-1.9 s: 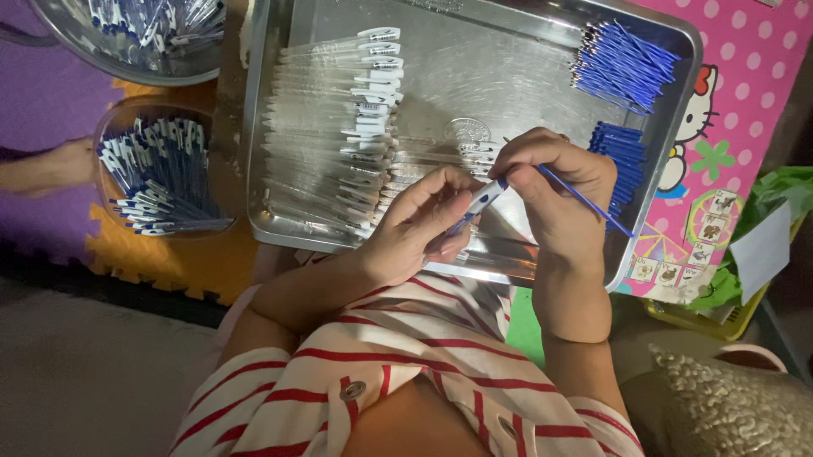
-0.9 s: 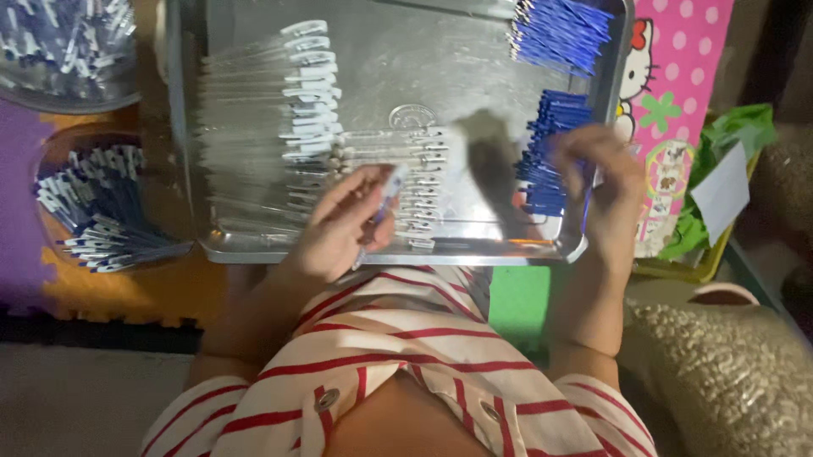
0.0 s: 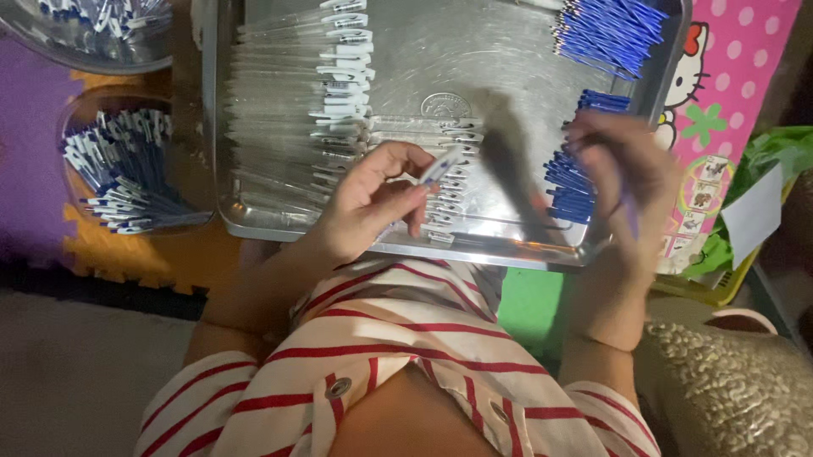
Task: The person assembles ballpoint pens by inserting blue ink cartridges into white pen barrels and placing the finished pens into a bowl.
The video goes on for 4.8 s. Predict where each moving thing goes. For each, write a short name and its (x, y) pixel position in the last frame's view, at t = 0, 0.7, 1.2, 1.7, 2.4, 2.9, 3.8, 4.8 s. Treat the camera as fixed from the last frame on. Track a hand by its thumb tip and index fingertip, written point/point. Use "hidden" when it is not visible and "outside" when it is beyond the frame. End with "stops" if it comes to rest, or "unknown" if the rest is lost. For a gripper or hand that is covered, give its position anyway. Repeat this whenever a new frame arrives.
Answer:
clear pen barrel with white clip: (409, 198) (405, 114) (311, 63) (378, 112) hidden hidden (398, 131) (414, 117)
thin blue ink cartridge: (628, 197) (517, 155) (536, 144) (538, 161) (611, 162) (662, 99) (497, 199) (466, 158)
thin blue ink cartridge: (392, 174) (413, 117) (455, 100) (462, 120) (593, 71) hidden hidden hidden
left hand: (421, 192)/(432, 160) (402, 123)/(405, 106) (287, 59)/(283, 27) (408, 119)/(421, 110) unknown
right hand: (567, 152)/(571, 124) (461, 134)/(448, 116) (484, 117)/(481, 108) (484, 124)/(485, 115) (597, 85)/(597, 76) (689, 34)/(685, 25) (439, 161)/(435, 142) (440, 126)/(431, 108)

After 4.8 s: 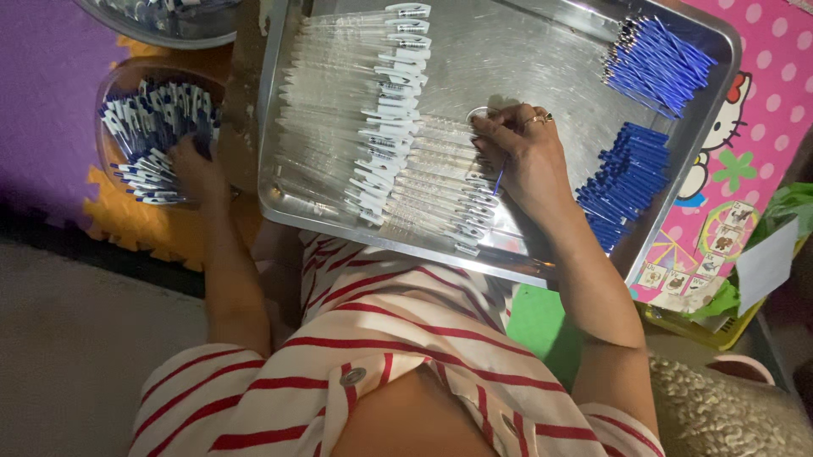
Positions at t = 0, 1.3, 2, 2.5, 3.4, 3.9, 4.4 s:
thin blue ink cartridge: (500, 175) (618, 138) (610, 186) (622, 219) (588, 210) (575, 214) (573, 215)
clear pen barrel with white clip: hidden (487, 194) (477, 223) (479, 228) (471, 215) (467, 214) (463, 210)
blue pen plunger: hidden (543, 136) (513, 158) (511, 158) (497, 141) (495, 137) (485, 133)
thin blue ink cartridge: hidden (483, 199) (467, 241) (472, 243) (465, 233) (463, 231) (459, 225)
left hand: (211, 138)/(192, 134) (462, 217)/(489, 211) (479, 231)/(495, 205) (482, 236)/(492, 210) (474, 217)/(477, 189) (474, 213)/(480, 188) (463, 206)/(473, 183)
right hand: (478, 140)/(473, 123) (552, 172)/(550, 140) (531, 205)/(546, 184) (522, 218)/(540, 211) (502, 210)/(518, 203) (502, 210)/(514, 203) (500, 213)/(510, 205)

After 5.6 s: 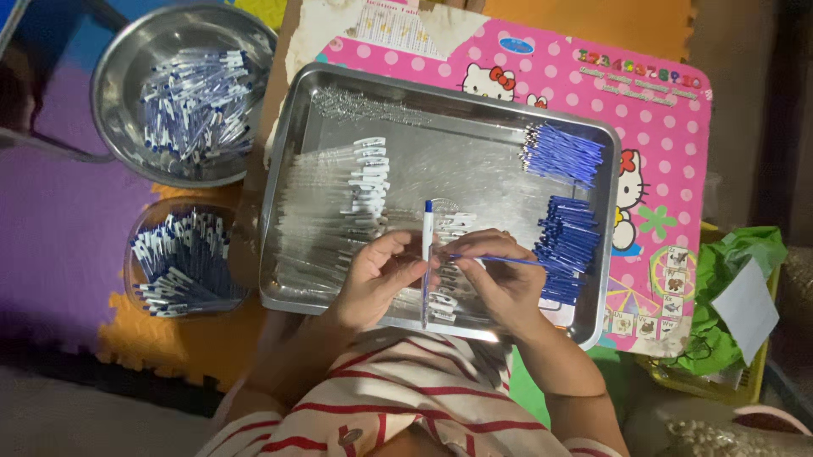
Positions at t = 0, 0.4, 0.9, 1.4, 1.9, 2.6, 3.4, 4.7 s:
thin blue ink cartridge: (502, 259) (526, 271) (508, 282) (496, 317) (510, 316) (531, 250) (515, 263) (585, 283)
clear pen barrel with white clip: (426, 268) (430, 270) (437, 271) (437, 270) (430, 272) (446, 306) (420, 286) (412, 277)
blue pen plunger: (428, 207) (435, 210) (448, 221) (445, 233) (437, 221) (475, 259) (442, 249) hidden
thin blue ink cartridge: (426, 279) (429, 278) (434, 283) (431, 283) (428, 284) (440, 317) (419, 296) (409, 288)
left hand: (430, 264)/(432, 244) (431, 270)/(438, 253) (439, 284)/(439, 260) (434, 273)/(438, 253) (436, 282)/(435, 260) (443, 311)/(457, 293) (419, 280)/(436, 265) (412, 272)/(420, 252)
right hand: (455, 261)/(463, 254) (463, 263)/(478, 261) (444, 268)/(457, 269) (448, 280)/(447, 277) (464, 300)/(458, 288) (474, 244)/(475, 253) (460, 251)/(460, 240) (564, 240)/(569, 225)

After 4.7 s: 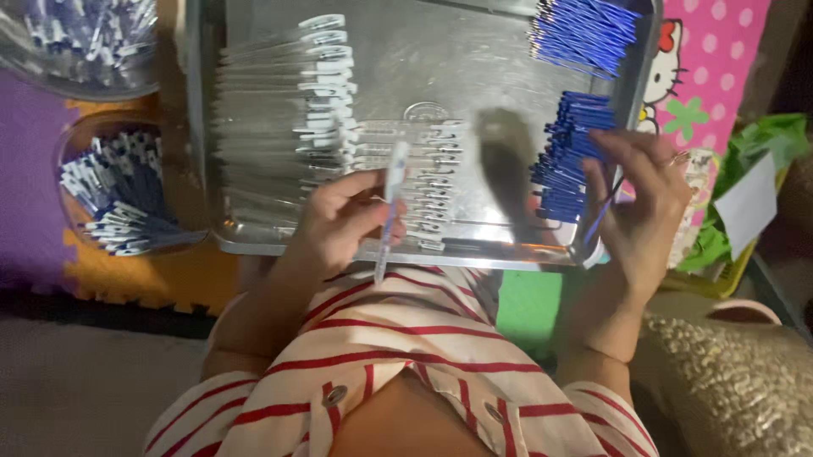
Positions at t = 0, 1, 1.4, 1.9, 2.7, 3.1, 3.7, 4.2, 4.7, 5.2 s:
thin blue ink cartridge: (602, 211) (494, 158) (534, 152) (500, 152) (532, 148) (534, 151) (630, 91) (398, 218) (361, 224) (385, 192)
clear pen barrel with white clip: (391, 212) (316, 140) (244, 129) (278, 107) hidden hidden hidden (302, 180) (307, 186) (299, 171)
thin blue ink cartridge: (389, 226) (417, 139) (453, 125) (425, 128) (463, 82) (455, 83) hidden hidden hidden hidden
left hand: (390, 208)/(399, 179) (336, 147)/(345, 125) (248, 133)/(257, 107) (279, 106)/(295, 115) (311, 206)/(332, 208) (313, 207)/(344, 207) (300, 158)/(302, 168) (297, 185)/(292, 183) (302, 190)/(305, 179) (228, 166)/(259, 142)
right hand: (582, 156)/(591, 136) (441, 143)/(436, 130) (470, 126)/(470, 112) (450, 136)/(446, 134) (481, 114)/(477, 106) (475, 116)/(470, 110) (619, 33)/(613, 23) (366, 178)/(376, 184) (329, 186)/(335, 180) unknown

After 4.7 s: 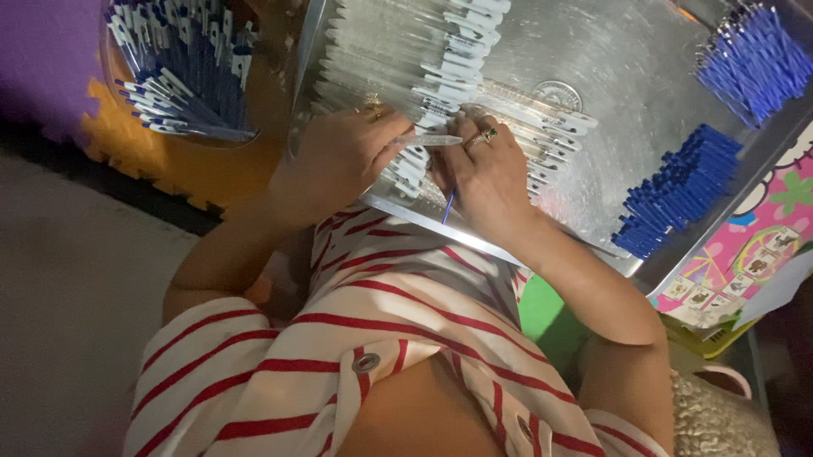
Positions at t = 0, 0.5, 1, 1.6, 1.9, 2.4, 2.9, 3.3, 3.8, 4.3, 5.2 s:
thin blue ink cartridge: (450, 201) (502, 181) (575, 154) (576, 148) (554, 151) (593, 136) (717, 95) (703, 89) (714, 161) (691, 227) (727, 225)
clear pen barrel with white clip: (406, 140) (418, 125) (434, 104) (531, 88) hidden hidden hidden hidden hidden hidden hidden
white and clear pen with blue button: hidden hidden hidden hidden hidden hidden (184, 10) outside (573, 122) (608, 146) (608, 128)
left hand: (400, 142)/(407, 131) (373, 103)/(403, 82) (437, 110)/(443, 104) outside (181, 48)/(157, 34) (220, 53)/(215, 55) (211, 56)/(200, 52) outside/(101, 7) (579, 150)/(607, 64) (616, 167)/(639, 94) (615, 147)/(646, 77)

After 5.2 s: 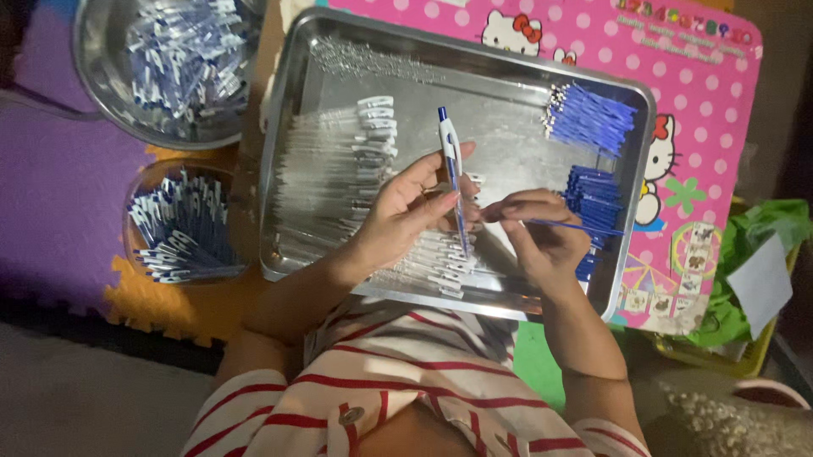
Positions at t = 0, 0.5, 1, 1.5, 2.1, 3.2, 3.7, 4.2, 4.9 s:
thin blue ink cartridge: (559, 223) (574, 214) (562, 255) (550, 283) (498, 302) (535, 323) (541, 318) (535, 317) (603, 222)
white and clear pen with blue button: (455, 184) (472, 229) (477, 235) (478, 224) (471, 210) (475, 234) (475, 234) (472, 230) (485, 244)
left hand: (458, 194)/(468, 148) (467, 244)/(486, 173) (468, 255)/(483, 186) (468, 243)/(482, 184) (463, 234)/(469, 177) (475, 249)/(494, 210) (475, 249)/(494, 214) (478, 246)/(492, 210) (475, 259)/(501, 223)
right hand: (500, 218)/(503, 214) (525, 220)/(542, 215) (489, 239)/(511, 240) (485, 244)/(493, 242) (474, 235)/(472, 233) (480, 274)/(486, 261) (484, 274)/(486, 260) (483, 271)/(482, 252) (557, 197)/(536, 182)

